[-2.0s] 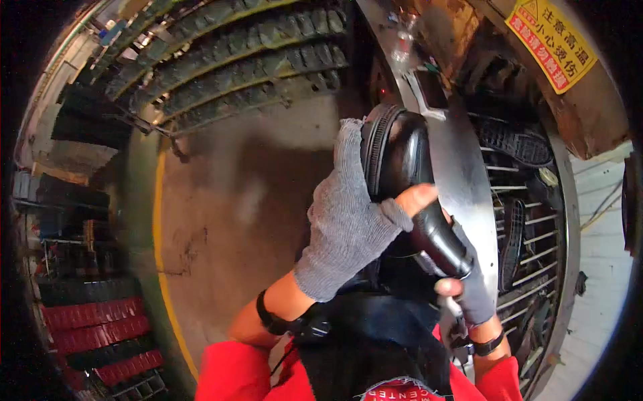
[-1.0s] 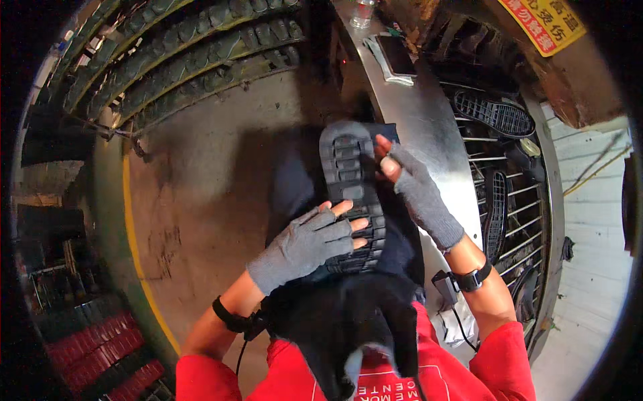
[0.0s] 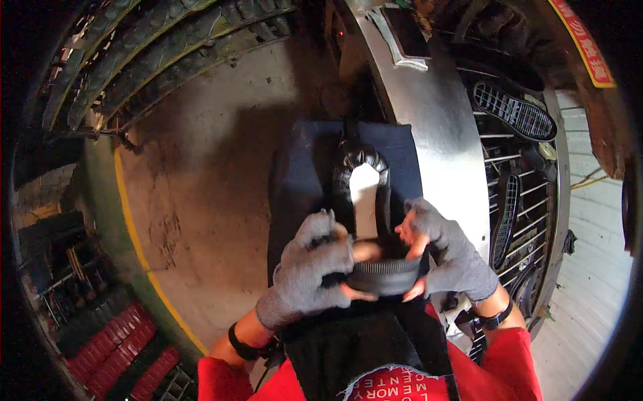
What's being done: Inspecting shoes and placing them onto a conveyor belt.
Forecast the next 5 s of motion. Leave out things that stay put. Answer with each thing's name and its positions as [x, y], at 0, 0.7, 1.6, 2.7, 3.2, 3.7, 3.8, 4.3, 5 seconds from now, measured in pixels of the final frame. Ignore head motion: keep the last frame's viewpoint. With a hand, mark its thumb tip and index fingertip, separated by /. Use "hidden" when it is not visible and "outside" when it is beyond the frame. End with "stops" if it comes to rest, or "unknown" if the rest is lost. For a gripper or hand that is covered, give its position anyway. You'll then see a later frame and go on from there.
black leather boot upper on a last: [364, 190] [356, 143] [498, 251] hidden hidden hidden hidden hidden hidden
black rubber sole: [382, 276] [362, 175] [478, 217] hidden hidden hidden hidden hidden hidden
black rubber sole: [505, 216] [505, 216] [505, 216] [404, 197] [355, 196] [374, 199] [364, 202] [372, 242] [355, 211]
black leather boot upper on a last: [543, 158] [543, 158] [543, 158] [543, 158] [543, 158] [540, 179] [527, 170] [460, 232] [450, 241]
black rubber sole: [514, 110] [514, 110] [514, 110] [514, 110] [492, 151] [501, 189] stops
left hand: [362, 292]/[369, 254] [365, 194]/[344, 147] [393, 333]/[443, 302] [401, 188]/[407, 187] [352, 215]/[352, 203] [368, 217]/[371, 202] [359, 222]/[359, 203] [418, 189]/[409, 135] [373, 160]/[368, 129]
right hand: [403, 297]/[403, 257] [371, 195]/[375, 148] [518, 263]/[503, 248] [454, 232]/[455, 186] [490, 182]/[492, 182] [557, 172]/[546, 164] [546, 173]/[534, 164] [474, 278]/[457, 219] [469, 227]/[432, 219]

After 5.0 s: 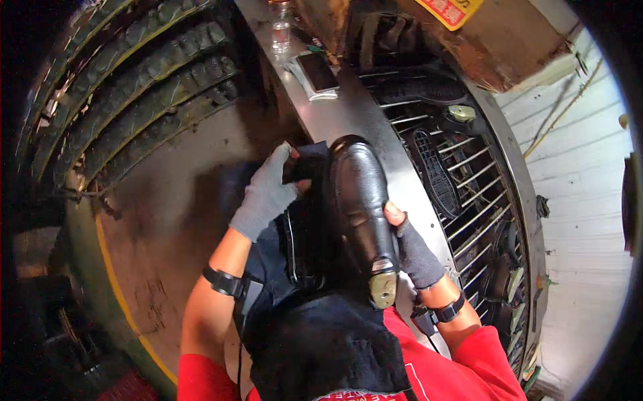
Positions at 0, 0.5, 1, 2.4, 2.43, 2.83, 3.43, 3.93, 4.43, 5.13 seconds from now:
black rubber sole: [303, 231] [253, 168] [261, 166] [315, 212] [315, 214] [233, 165] [283, 215] [278, 232] [268, 225] [278, 178]
black leather boot upper on a last: [362, 211] [307, 236] [291, 229] [347, 279] [350, 274] [272, 216] [318, 248] [294, 230] [259, 183] [271, 155]
left hand: [304, 180]/[296, 156] [215, 152]/[269, 126] [238, 153]/[292, 136] [345, 269]/[337, 187] [352, 270]/[342, 188] [315, 191]/[250, 138] [340, 264]/[275, 209] [281, 263]/[305, 254] [291, 232]/[269, 191] [287, 211]/[272, 180]
right hand: [388, 202]/[361, 211] [349, 211]/[317, 226] [349, 214]/[312, 228] [343, 221]/[336, 126] [345, 233]/[333, 152] [364, 285]/[357, 180] [385, 237]/[365, 214] [313, 196]/[310, 167] [298, 214]/[292, 188] [301, 204]/[302, 178]

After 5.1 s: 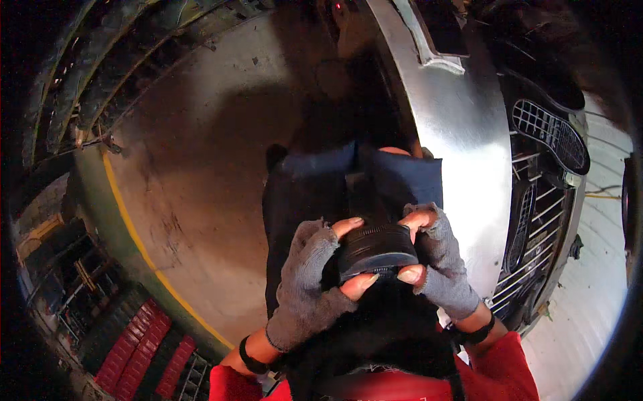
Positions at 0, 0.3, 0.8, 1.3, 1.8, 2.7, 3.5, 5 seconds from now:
black rubber sole: [377, 253] [377, 266] [404, 359] [530, 287] [532, 312] hidden hidden hidden
black leather boot upper on a last: [372, 211] [378, 222] [486, 372] [537, 306] [535, 324] hidden hidden hidden
black rubber sole: [520, 226] [520, 226] [520, 226] [520, 226] [513, 217] [383, 246] [395, 324] [390, 283]
black leather boot upper on a last: [567, 181] [567, 181] [567, 181] [567, 181] [567, 181] [546, 169] [474, 267] [404, 324]
left hand: [372, 278]/[353, 219] [363, 280]/[345, 196] [451, 378]/[478, 370] [333, 285]/[341, 269] [357, 252]/[367, 227] [375, 250]/[372, 222] [466, 284]/[456, 194] [335, 303]/[424, 203]
right hand: [394, 273]/[401, 225] [394, 266]/[377, 194] [510, 270]/[464, 259] [528, 291]/[536, 293] [496, 246]/[526, 217] [571, 171]/[551, 158] [485, 318]/[475, 257] [447, 279]/[395, 266]

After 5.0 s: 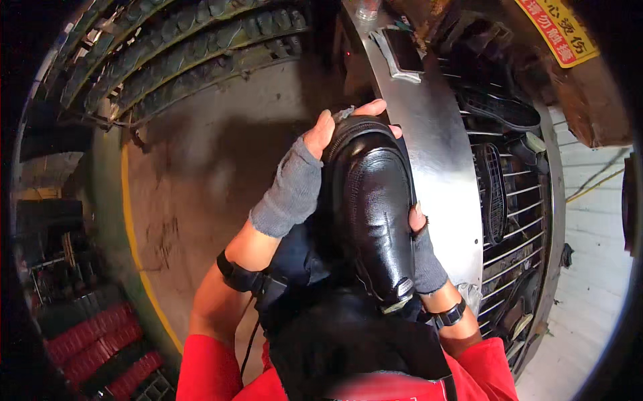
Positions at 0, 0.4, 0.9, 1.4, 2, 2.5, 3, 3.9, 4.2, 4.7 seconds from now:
black rubber sole: [354, 128] [330, 139] [325, 197] [441, 186] [354, 166] [387, 197] [364, 235] [373, 220] [361, 162] [359, 156]
black leather boot upper on a last: [377, 216] [373, 220] [346, 288] [502, 310] [416, 250] [432, 257] [398, 241] [360, 167] [357, 137] [356, 125]
left hand: [320, 106]/[373, 104] [347, 243]/[324, 111] [286, 251]/[298, 173] [413, 264]/[413, 169] [417, 203]/[340, 124] [409, 265]/[366, 188] [338, 263]/[367, 253] [357, 252]/[358, 211] [360, 199]/[346, 156] [349, 220]/[333, 147]
right hand: [414, 198]/[370, 199] [396, 202]/[360, 221] [371, 255]/[389, 237] [450, 220]/[472, 134] [432, 280]/[421, 193] [468, 243]/[438, 213] [412, 186]/[392, 150] [392, 254]/[389, 215] [378, 189]/[381, 168] [381, 186]/[364, 146]

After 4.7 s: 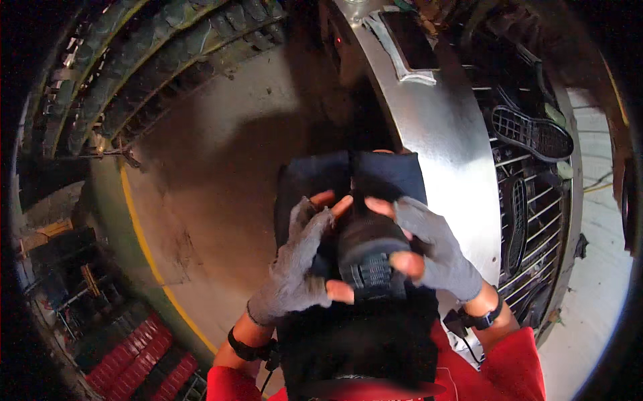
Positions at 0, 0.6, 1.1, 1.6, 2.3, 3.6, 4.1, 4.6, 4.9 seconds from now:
black rubber sole: [372, 261] outside outside [520, 296] [550, 299] hidden hidden hidden hidden
black leather boot upper on a last: [367, 213] [417, 393] outside [533, 295] [551, 321] hidden hidden hidden hidden
black rubber sole: [514, 226] [514, 226] [514, 226] [514, 226] [395, 232] [386, 242] [358, 225] [353, 193] [356, 175]
black leather boot upper on a last: [556, 174] [556, 174] [556, 174] [556, 174] [556, 174] [510, 248] [411, 311] [444, 276] [392, 317]
left hand: [363, 294]/[339, 206] outside/[314, 388] [420, 261]/[417, 216] [384, 221]/[387, 217] [377, 229]/[384, 211] [393, 239]/[399, 201] [333, 216]/[392, 162] [324, 171]/[361, 149] [301, 218]/[380, 161]
right hand: [397, 277]/[376, 205] [477, 312]/[423, 268] [457, 283]/[433, 262] [536, 290]/[547, 279] [479, 250]/[494, 218] [529, 273]/[511, 239] [448, 298]/[401, 274] [478, 256]/[416, 253] [433, 278]/[383, 271]

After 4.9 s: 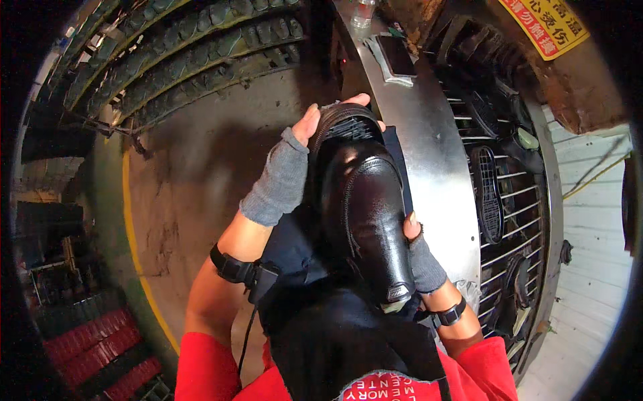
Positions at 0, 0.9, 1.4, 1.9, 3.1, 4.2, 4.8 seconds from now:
black rubber sole: [345, 128] [327, 139] [304, 187] [373, 159] [384, 189] [353, 208] [367, 266]
black leather boot upper on a last: [372, 221] [339, 221] [310, 258] [408, 250] [430, 232] [374, 188] [346, 166]
left hand: [309, 97]/[360, 97] [318, 236]/[298, 107] [244, 233]/[305, 178] [395, 238]/[393, 155] [398, 265]/[352, 184] [338, 166]/[330, 126] [341, 246]/[343, 206]
right hand: [408, 205]/[364, 214] [371, 224]/[355, 237] [360, 252]/[354, 206] [416, 209]/[443, 110] [462, 242]/[436, 226] [365, 155]/[366, 141] [374, 245]/[380, 211]

